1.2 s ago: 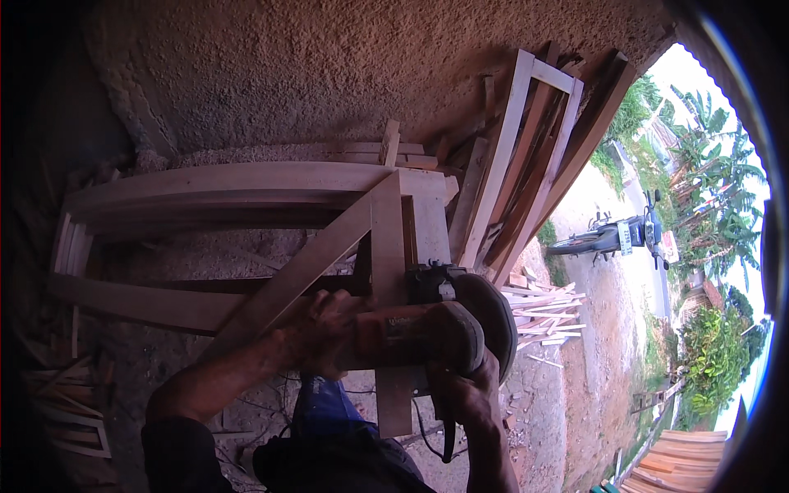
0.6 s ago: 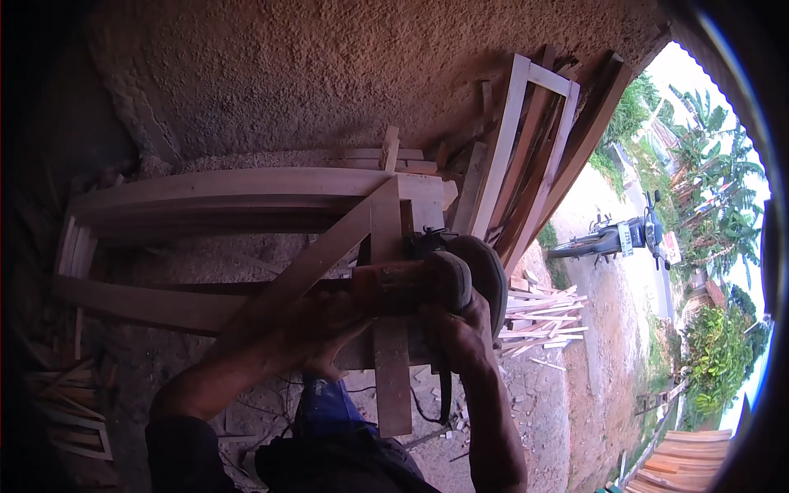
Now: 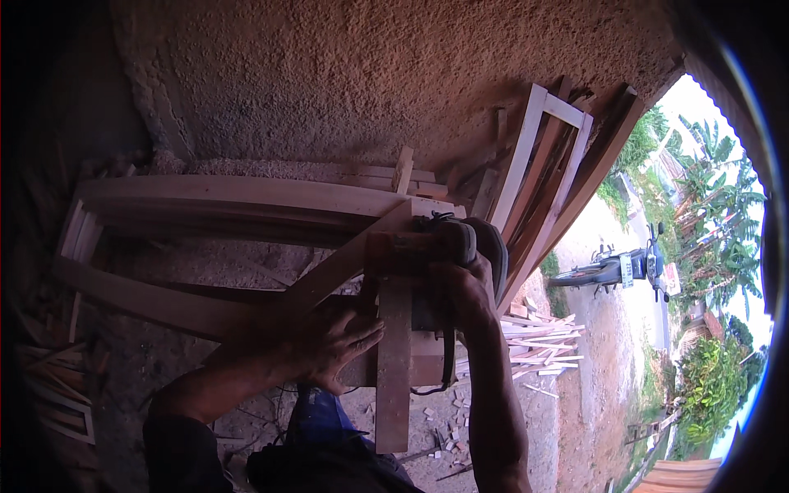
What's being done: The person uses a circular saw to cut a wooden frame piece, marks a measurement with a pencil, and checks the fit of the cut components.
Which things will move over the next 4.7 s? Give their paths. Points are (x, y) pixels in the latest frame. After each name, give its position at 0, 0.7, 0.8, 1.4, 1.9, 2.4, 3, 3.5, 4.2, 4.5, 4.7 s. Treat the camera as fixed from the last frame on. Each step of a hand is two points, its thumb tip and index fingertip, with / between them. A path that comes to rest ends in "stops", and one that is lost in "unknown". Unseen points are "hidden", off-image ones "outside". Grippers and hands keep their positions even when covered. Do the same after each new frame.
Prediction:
red and grey circular saw: (444, 253) (443, 233) (444, 229) (440, 210) (440, 202) (438, 191) (481, 204) (527, 415) (454, 449) (455, 436) (445, 423)
left hand: (341, 392)/(376, 334) (341, 392)/(377, 332) (341, 393)/(378, 334) (340, 391)/(375, 334) (340, 390)/(376, 335) (339, 392)/(375, 335) (343, 389)/(382, 330) (330, 380)/(370, 322) (304, 377)/(352, 313) (336, 376)/(372, 341) (318, 372)/(352, 333)
right hand: (436, 267)/(433, 248) (438, 243)/(435, 229) (439, 236)/(434, 224) (439, 209)/(433, 201) (437, 197)/(433, 192) (435, 182)/(432, 180) (496, 211)/(492, 198) (531, 445)/(546, 430) (454, 450)/(471, 441) (432, 433)/(448, 420) (418, 429)/(424, 416)

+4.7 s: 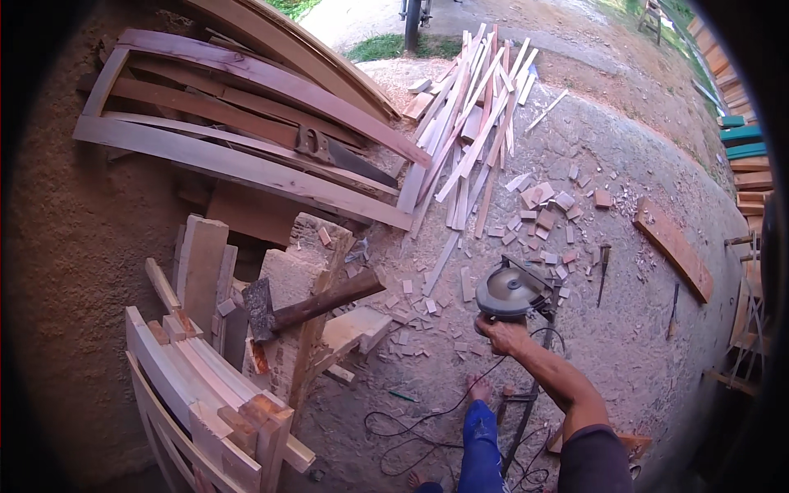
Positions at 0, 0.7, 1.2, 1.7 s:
red and grey circular saw: (513, 295) (486, 290) (499, 295) (453, 379)
left hand: outside/(213, 482) outside/(196, 488) outside/(205, 474) outside/(223, 457)
right hand: (497, 340)/(485, 321) (475, 323)/(476, 325) (481, 336)/(481, 333) (366, 465)/(360, 456)

